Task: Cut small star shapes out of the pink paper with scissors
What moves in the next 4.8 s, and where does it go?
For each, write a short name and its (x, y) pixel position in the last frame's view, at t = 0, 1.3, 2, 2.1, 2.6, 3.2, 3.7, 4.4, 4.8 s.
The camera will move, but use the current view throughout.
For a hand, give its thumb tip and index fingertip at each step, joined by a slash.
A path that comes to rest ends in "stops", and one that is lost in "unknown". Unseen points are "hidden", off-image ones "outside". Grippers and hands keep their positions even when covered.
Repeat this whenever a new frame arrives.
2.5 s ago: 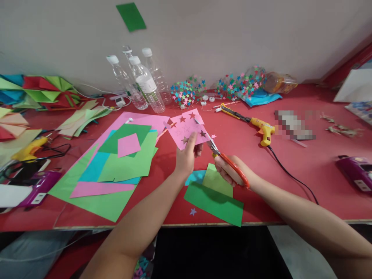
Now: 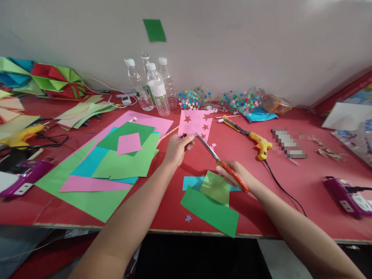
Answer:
left hand: (195, 135)/(192, 139) (195, 137)/(192, 141) (196, 137)/(192, 141) (196, 137)/(192, 141) (196, 137)/(195, 143) (198, 138)/(197, 144) (198, 138)/(196, 145) (194, 135)/(193, 142) (194, 132)/(194, 137)

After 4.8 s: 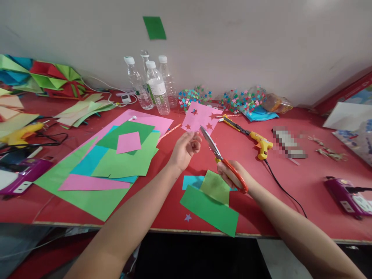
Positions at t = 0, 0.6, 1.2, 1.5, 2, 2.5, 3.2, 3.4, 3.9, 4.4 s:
pink paper with star cutouts: (200, 119) (200, 127) (202, 129) (202, 129) (203, 129) stops

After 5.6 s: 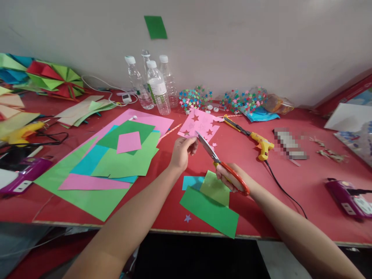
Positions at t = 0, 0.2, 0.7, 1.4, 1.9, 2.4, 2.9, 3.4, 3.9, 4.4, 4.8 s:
pink paper with star cutouts: (199, 126) (200, 126) (200, 126) (200, 127) (200, 127) (204, 128) (202, 129) (201, 133) (201, 134) stops
left hand: (196, 137)/(197, 145) (196, 138)/(196, 145) (197, 137)/(196, 147) (197, 138)/(196, 148) (197, 138)/(196, 147) (193, 136)/(193, 141) (194, 134)/(193, 136) (193, 134)/(191, 137) stops

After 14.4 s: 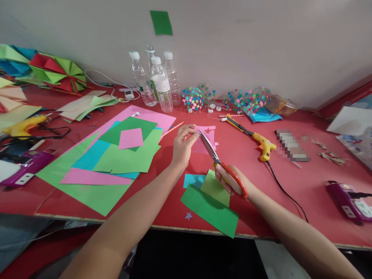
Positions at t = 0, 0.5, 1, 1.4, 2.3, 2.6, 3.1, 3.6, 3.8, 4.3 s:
pink paper with star cutouts: (204, 138) (205, 138) (205, 138) (205, 138) (239, 138) (240, 140) (225, 147) (227, 143) (217, 141) (189, 125)
red-handled scissors: (220, 164) (220, 163) (219, 163) (220, 163) (264, 140) (263, 140) (246, 143) (254, 142) (244, 145) (231, 156)
left hand: (198, 133)/(198, 136) (199, 134)/(198, 137) (199, 134)/(198, 138) (200, 134)/(198, 138) (210, 145)/(208, 149) (215, 148)/(212, 150) (224, 150)/(220, 148) (226, 154)/(225, 154) (221, 147)/(220, 154) (199, 129)/(196, 132)
right hand: (215, 164)/(218, 180) (214, 164)/(219, 180) (213, 164)/(220, 180) (212, 166)/(221, 179) (247, 144)/(251, 153) (247, 144)/(250, 154) (235, 151)/(241, 157) (239, 147)/(237, 158) (232, 151)/(236, 160) (221, 160)/(235, 165)

